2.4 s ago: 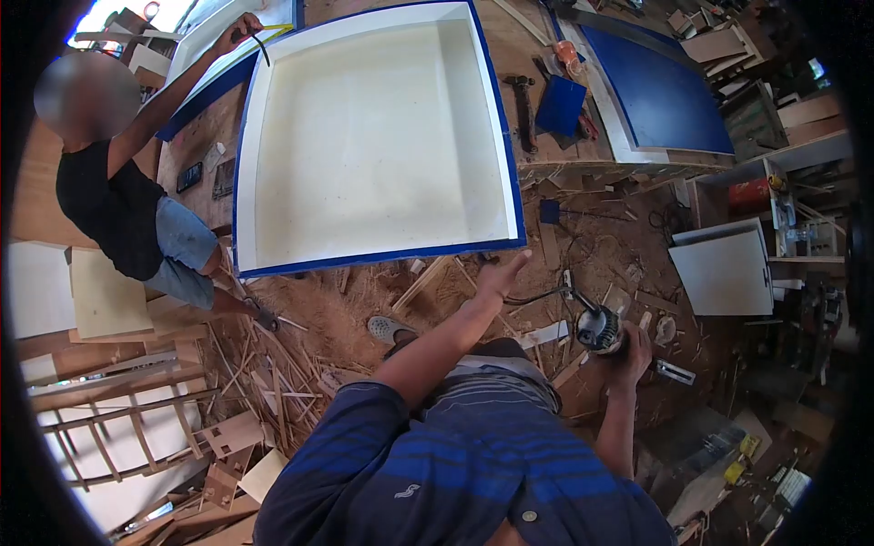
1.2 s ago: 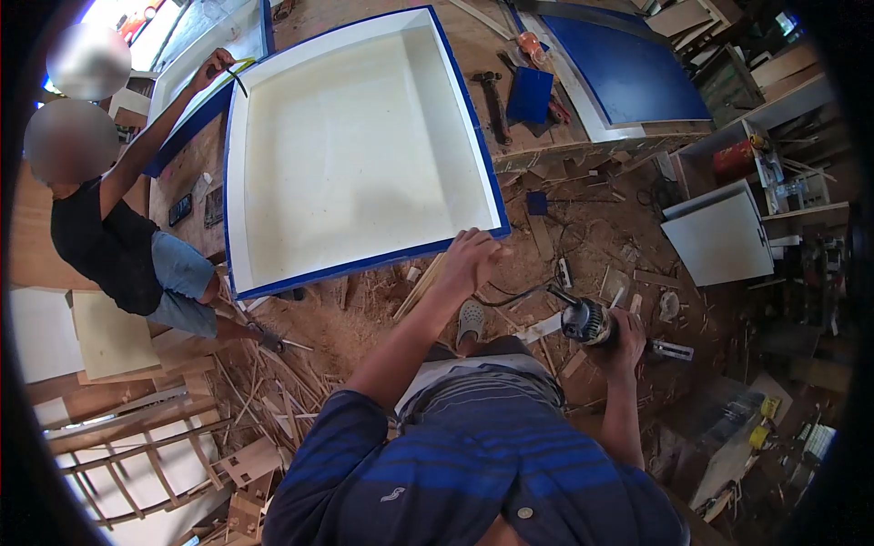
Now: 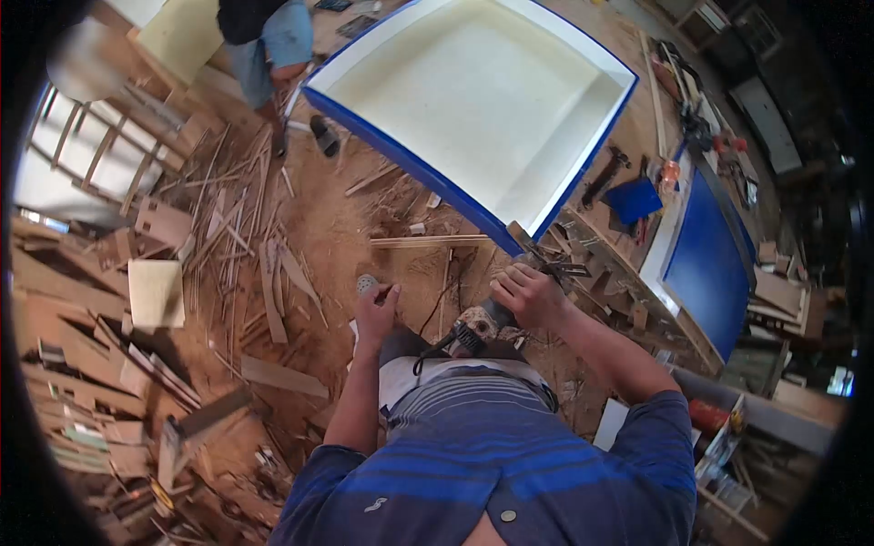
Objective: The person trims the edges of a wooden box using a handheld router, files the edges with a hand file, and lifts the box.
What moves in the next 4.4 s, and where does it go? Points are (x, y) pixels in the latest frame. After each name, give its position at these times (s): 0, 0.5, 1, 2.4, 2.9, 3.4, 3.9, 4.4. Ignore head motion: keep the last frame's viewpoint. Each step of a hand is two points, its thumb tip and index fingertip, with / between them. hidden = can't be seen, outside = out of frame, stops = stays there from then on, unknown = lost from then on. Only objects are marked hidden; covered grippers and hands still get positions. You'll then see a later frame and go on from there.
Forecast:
handheld trim router: (494, 314) (494, 307) (493, 302) (510, 304) (602, 366) (601, 362) (615, 329) (684, 257)
left hand: (396, 289)/(391, 290) (419, 294)/(415, 292) (432, 287)/(428, 285) (414, 259)/(413, 260) (573, 373)/(593, 340) (566, 361)/(588, 329) (574, 333)/(594, 298) (664, 265)/(662, 238)
right hand: (505, 300)/(499, 286) (500, 297)/(493, 283) (499, 291)/(491, 279) (519, 293)/(515, 273) (594, 372)/(612, 350) (593, 370)/(614, 351) (622, 339)/(634, 323) (679, 271)/(687, 253)

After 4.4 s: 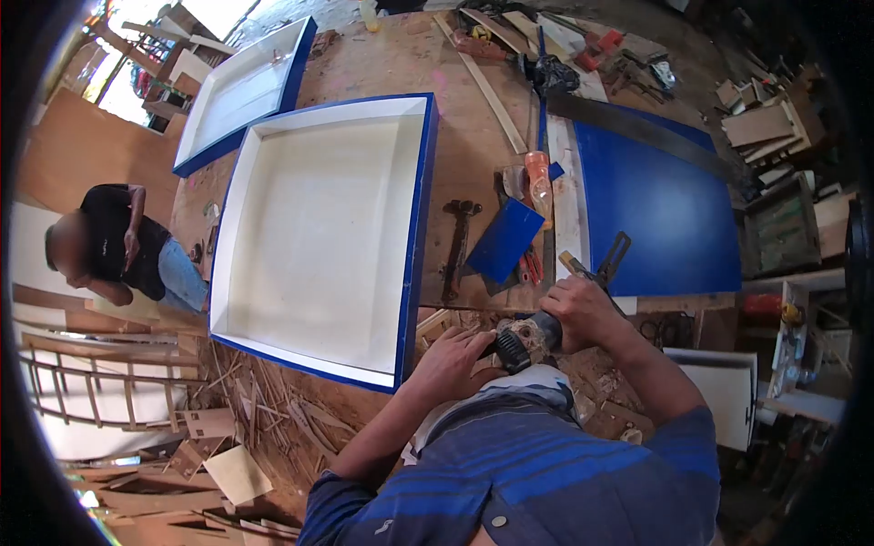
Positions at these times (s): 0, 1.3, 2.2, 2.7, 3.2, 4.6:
handheld trim router: (537, 336) (633, 235) (638, 229) stops
left hand: (502, 373)/(492, 338) (485, 260)/(470, 251) (458, 301)/(445, 283) (397, 420)/(389, 393) (390, 408)/(398, 388) (405, 387)/(336, 375)
right hand: (554, 336)/(554, 312) (644, 257)/(630, 232) (563, 246)/(561, 228) (514, 265)/(527, 243) (515, 254)/(523, 249) (440, 404)/(454, 406)

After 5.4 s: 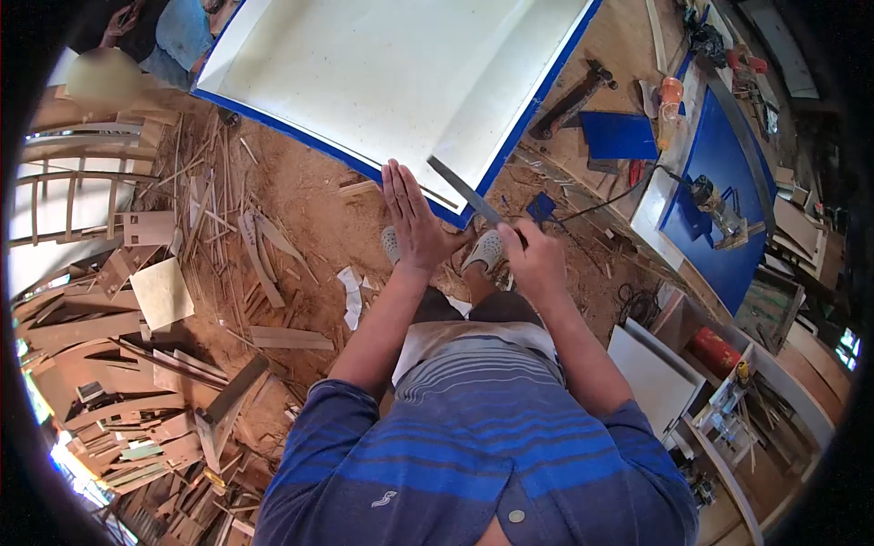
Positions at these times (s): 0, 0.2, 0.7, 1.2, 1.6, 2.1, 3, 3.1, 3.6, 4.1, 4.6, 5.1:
flat metal hand file: (474, 199) (472, 222) (466, 205) (478, 210) (481, 211) (494, 167) (523, 132) (517, 171) (510, 158) (502, 140) (488, 155) (489, 249)
left hand: (480, 220)/(401, 168) (484, 224)/(401, 168) (486, 225)/(401, 168) (480, 216)/(403, 165) (478, 215)/(406, 166) (477, 217)/(411, 166) (491, 251)/(497, 206) (494, 254)/(496, 208) (506, 254)/(504, 204) (482, 215)/(477, 176) (465, 139)/(456, 98) (459, 225)/(458, 190)
right hand: (504, 228)/(515, 238) (503, 248)/(514, 256) (496, 235)/(506, 245) (508, 229)/(516, 239) (510, 232)/(520, 244) (521, 202)/(530, 215) (548, 161)/(552, 176) (546, 190)/(548, 203) (541, 186)/(546, 201) (527, 169)/(531, 175) (513, 191)/(516, 188) (515, 299)/(519, 283)

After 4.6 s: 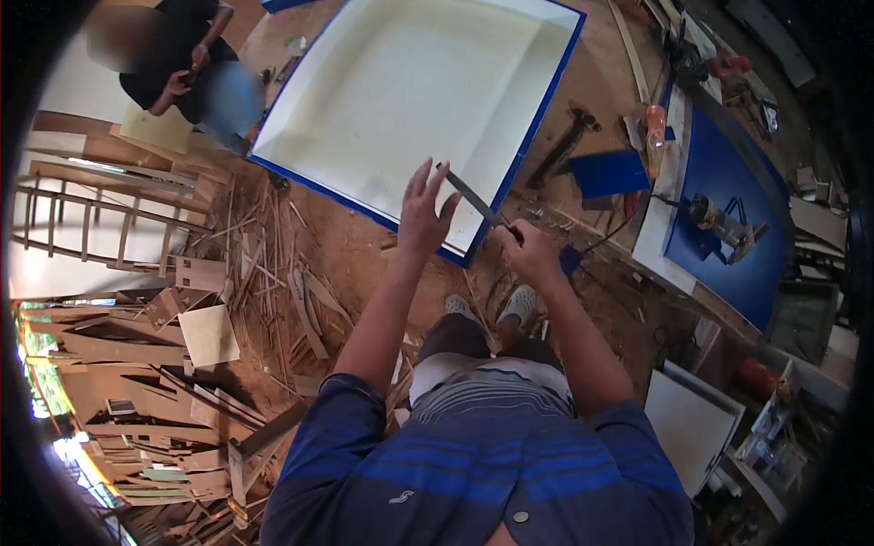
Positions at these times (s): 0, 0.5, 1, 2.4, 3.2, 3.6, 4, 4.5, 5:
flat metal hand file: (479, 205) (487, 283) (490, 278) (506, 263) (589, 120) (593, 166) (596, 173) (596, 172) (606, 173)
left hand: (457, 193)/(446, 162) (459, 262)/(456, 234) (466, 269)/(455, 220) (485, 264)/(478, 211) (524, 183)/(503, 137) (527, 169)/(509, 174) (540, 137)/(525, 142) (552, 113)/(536, 112) (541, 140)/(539, 141)
right hand: (500, 232)/(507, 230) (514, 326)/(520, 314) (509, 308)/(515, 303) (522, 300)/(525, 300) (594, 156)/(596, 159) (600, 203)/(597, 210) (604, 206)/(602, 211) (606, 206)/(604, 210) (616, 209)/(613, 215)

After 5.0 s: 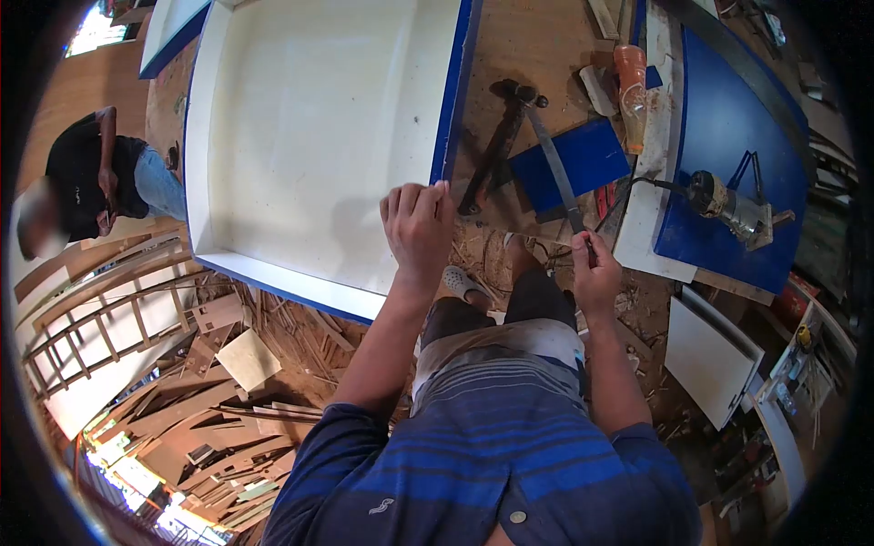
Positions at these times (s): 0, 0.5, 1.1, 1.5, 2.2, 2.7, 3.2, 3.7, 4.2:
flat metal hand file: (560, 177) (508, 228) (437, 268) (459, 258) (467, 201) (474, 195) (492, 160) (496, 131) (478, 79)
left hand: (445, 186)/(442, 190) (442, 339)/(446, 319) (412, 244)/(366, 197) (431, 235)/(385, 185) (432, 174)/(383, 129) (447, 181)/(394, 132) (452, 142)/(398, 102) (455, 115)/(399, 76) (439, 60)/(388, 29)
right hand: (576, 238)/(576, 233) (534, 276)/(540, 266) (469, 289)/(476, 283) (492, 280)/(501, 277) (502, 218)/(513, 215) (520, 214)/(523, 205) (527, 170)/(535, 166) (535, 146)/(542, 145) (523, 95)/(527, 95)

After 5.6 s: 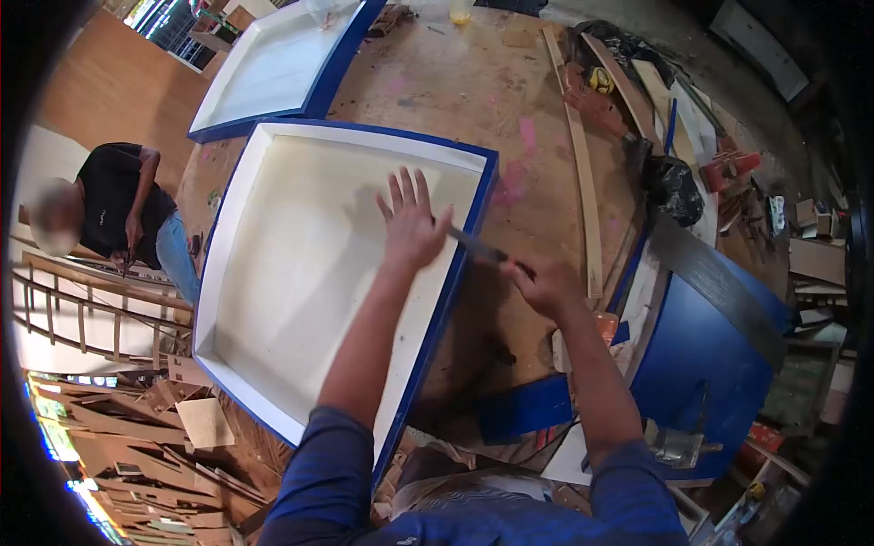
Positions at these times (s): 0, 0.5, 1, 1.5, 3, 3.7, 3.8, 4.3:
flat metal hand file: (479, 248) (485, 199) (588, 223) (575, 302) (525, 370) (401, 427) (405, 408) (389, 441)
left hand: (451, 208)/(410, 171) (458, 162)/(417, 128) (513, 242)/(493, 177) (499, 269)/(485, 205) (397, 486)/(391, 460) (371, 514)/(373, 501) (369, 515)/(370, 503) (356, 518)/(361, 513)
right hand: (506, 266)/(511, 264) (511, 220)/(516, 217) (588, 274)/(580, 277) (578, 360)/(567, 358) (524, 412)/(531, 407) (426, 466)/(435, 449) (429, 451)/(442, 436) (407, 478)/(419, 463)

